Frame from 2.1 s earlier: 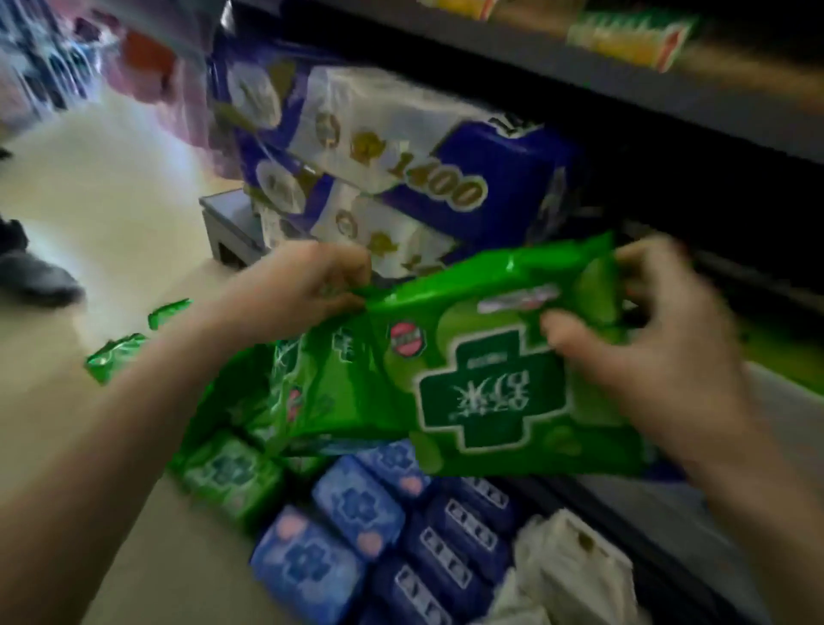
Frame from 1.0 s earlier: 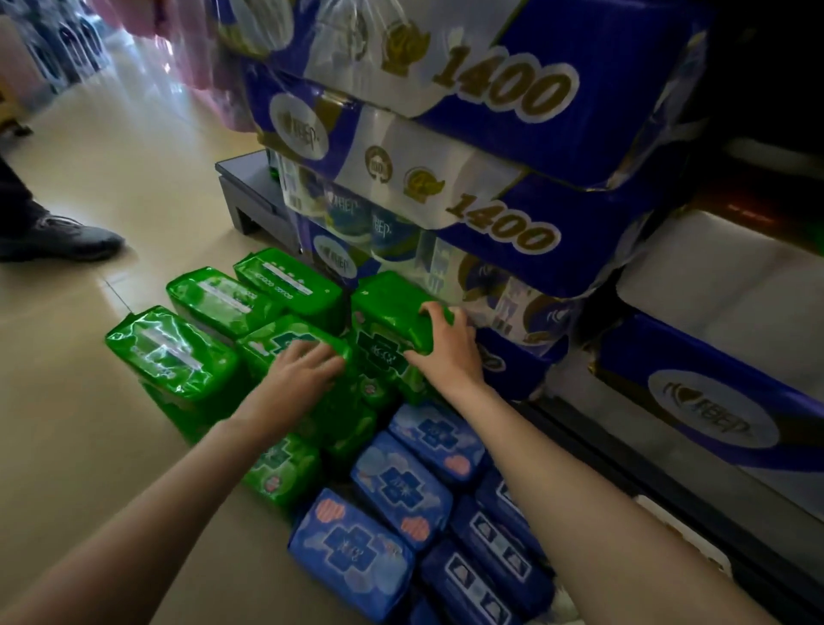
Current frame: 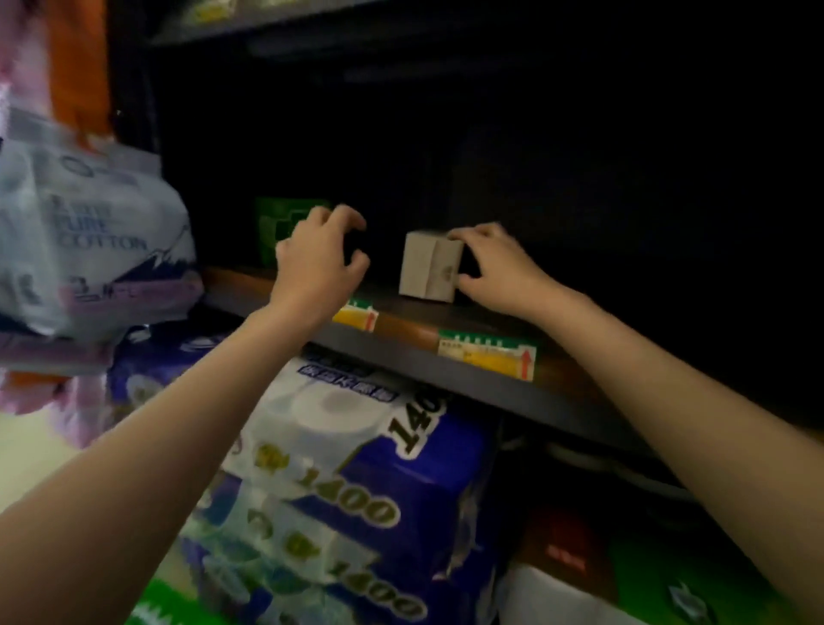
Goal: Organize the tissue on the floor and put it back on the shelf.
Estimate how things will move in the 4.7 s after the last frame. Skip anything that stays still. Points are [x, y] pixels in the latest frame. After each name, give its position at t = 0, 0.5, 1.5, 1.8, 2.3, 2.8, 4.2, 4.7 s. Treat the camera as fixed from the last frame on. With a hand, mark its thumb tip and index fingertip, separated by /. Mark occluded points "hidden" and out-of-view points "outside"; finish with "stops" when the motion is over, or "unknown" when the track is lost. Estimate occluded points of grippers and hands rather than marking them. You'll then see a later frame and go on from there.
green sanitary pad pack: [278, 229] [278, 229] [308, 222] [312, 218] [253, 159] outside outside outside
cream tissue pack: [431, 265] [420, 273] [414, 266] [414, 265] [407, 195] outside outside outside
left hand: [356, 244]/[355, 216] [299, 240]/[299, 199] [288, 223]/[286, 191] [289, 215]/[294, 196] [228, 106]/[222, 96] [117, 611]/[112, 614] outside outside
right hand: [457, 272]/[449, 229] [385, 269]/[393, 235] [403, 270]/[388, 254] [403, 267]/[392, 251] [414, 159]/[408, 155] outside outside outside

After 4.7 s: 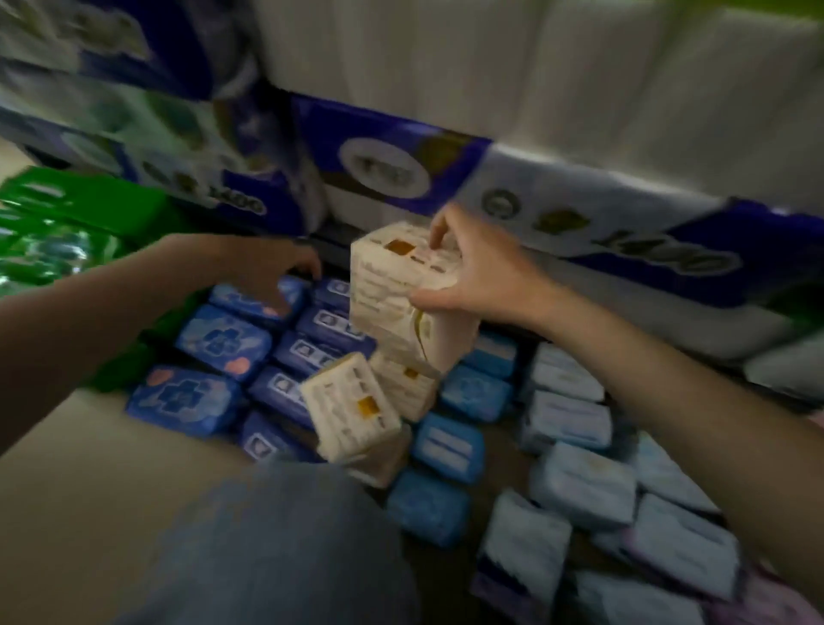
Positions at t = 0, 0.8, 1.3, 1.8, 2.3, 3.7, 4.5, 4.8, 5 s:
green sanitary pad pack: [55, 342] [102, 366] hidden hidden hidden hidden hidden hidden hidden
cream tissue pack: [409, 294] [392, 380] [484, 415] hidden hidden hidden hidden hidden hidden
cream tissue pack: [352, 407] [365, 436] hidden hidden hidden hidden hidden hidden hidden
left hand: [296, 313]/[319, 275] [378, 437]/[330, 380] outside outside outside outside unknown
right hand: [403, 295]/[427, 245] [372, 387]/[374, 352] outside outside outside outside unknown

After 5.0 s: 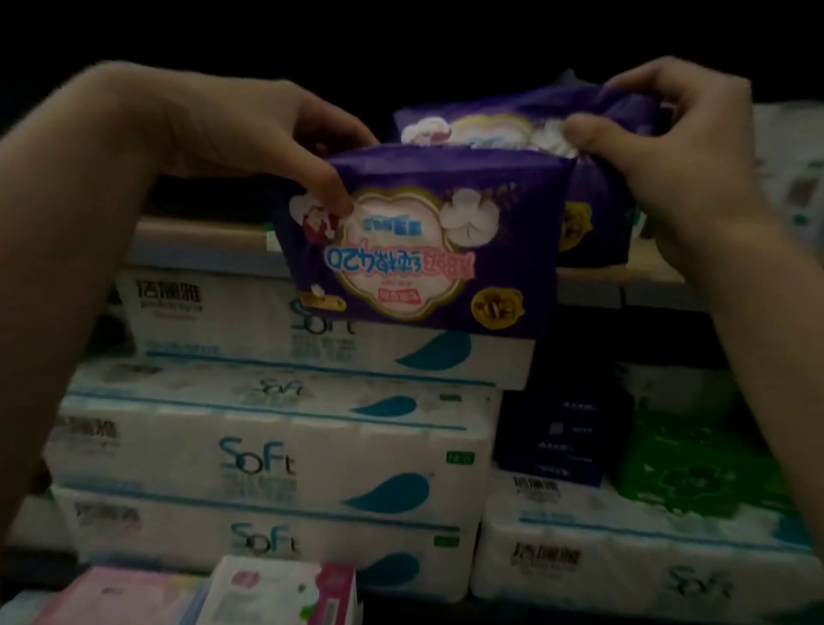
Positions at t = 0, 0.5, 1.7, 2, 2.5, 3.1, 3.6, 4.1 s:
purple sanitary pad pack: [554, 155] [444, 210] [373, 150] [373, 150] hidden hidden hidden hidden
purple sanitary pad pack: [422, 240] [326, 157] [358, 81] [395, 73] [416, 210] [413, 199] [421, 204] [422, 189]
left hand: [341, 245]/[390, 187] [294, 135]/[310, 99] [327, 123]/[311, 90] [370, 130]/[351, 96] [364, 215]/[386, 153] [379, 207]/[361, 171] [404, 211]/[372, 152] [399, 176]/[401, 126]
right hand: [559, 111]/[588, 88] [459, 178]/[450, 162] [410, 98]/[464, 73] [376, 118]/[428, 74] [431, 238]/[420, 164] [423, 219]/[418, 170] [450, 228]/[430, 171] [444, 197]/[434, 135]

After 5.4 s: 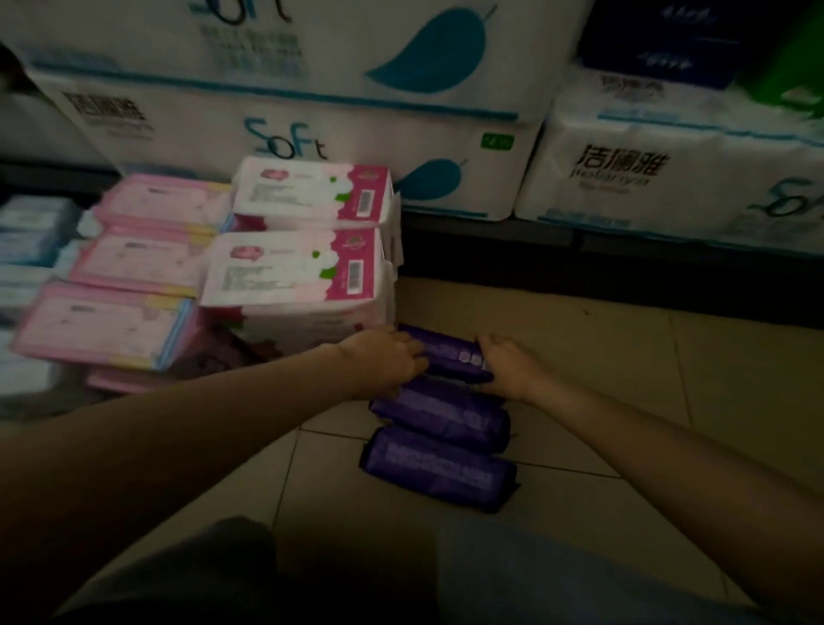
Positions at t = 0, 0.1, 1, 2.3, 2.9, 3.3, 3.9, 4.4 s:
purple sanitary pad pack: [448, 354] [467, 350] [582, 253] hidden hidden hidden hidden hidden
purple sanitary pad pack: [442, 412] [442, 412] [496, 337] hidden hidden hidden hidden hidden
purple sanitary pad pack: [438, 469] [438, 469] [438, 469] hidden hidden hidden hidden [418, 464]
left hand: [407, 384]/[431, 354] [422, 389]/[452, 359] [485, 325]/[495, 265] unknown
right hand: [464, 388]/[472, 352] [490, 378]/[497, 336] [604, 273]/[593, 196] unknown

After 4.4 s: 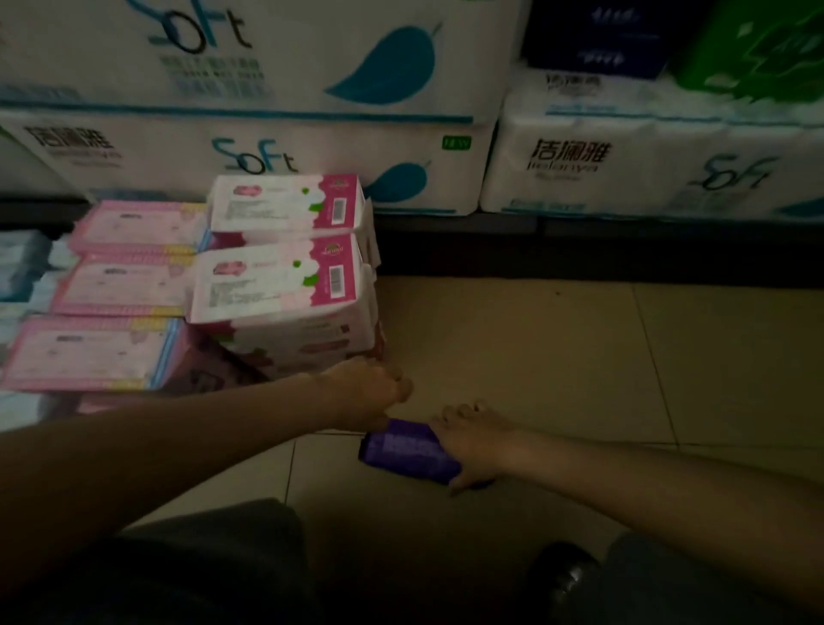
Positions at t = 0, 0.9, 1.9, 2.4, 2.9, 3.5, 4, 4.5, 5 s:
purple sanitary pad pack: [415, 451] [475, 190] hidden hidden hidden hidden hidden hidden hidden
white and magenta pad pack: [283, 294] [283, 294] [283, 294] [283, 294] [283, 294] [283, 294] [283, 294] [270, 278] outside
white and magenta pad pack: [288, 206] [288, 206] [288, 206] [288, 206] [288, 206] [288, 206] [288, 206] [284, 195] [269, 205]
left hand: [394, 417]/[411, 388] [455, 178]/[442, 108] unknown
right hand: [447, 485]/[431, 415] [519, 155]/[493, 71] unknown

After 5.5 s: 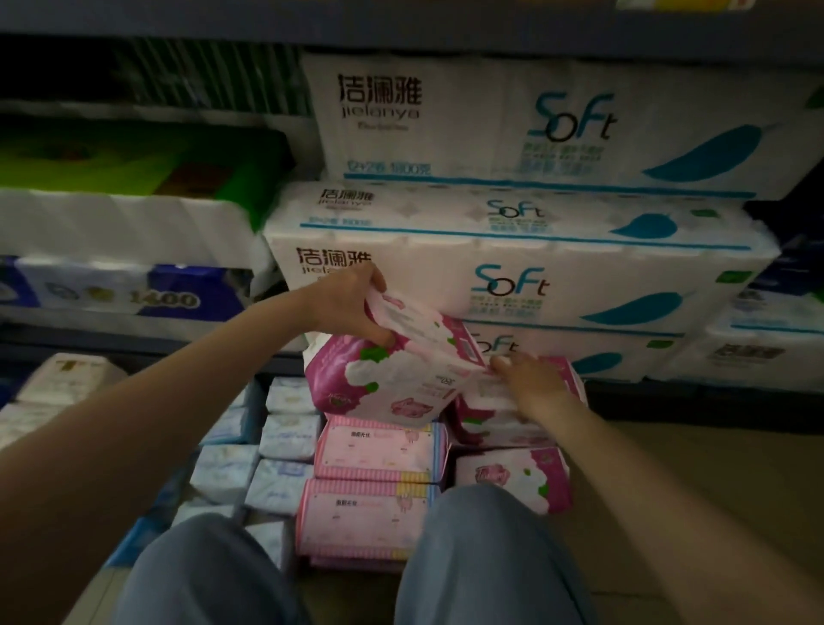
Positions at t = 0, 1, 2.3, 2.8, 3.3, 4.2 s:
white and magenta pad pack: [393, 365] hidden outside outside outside outside

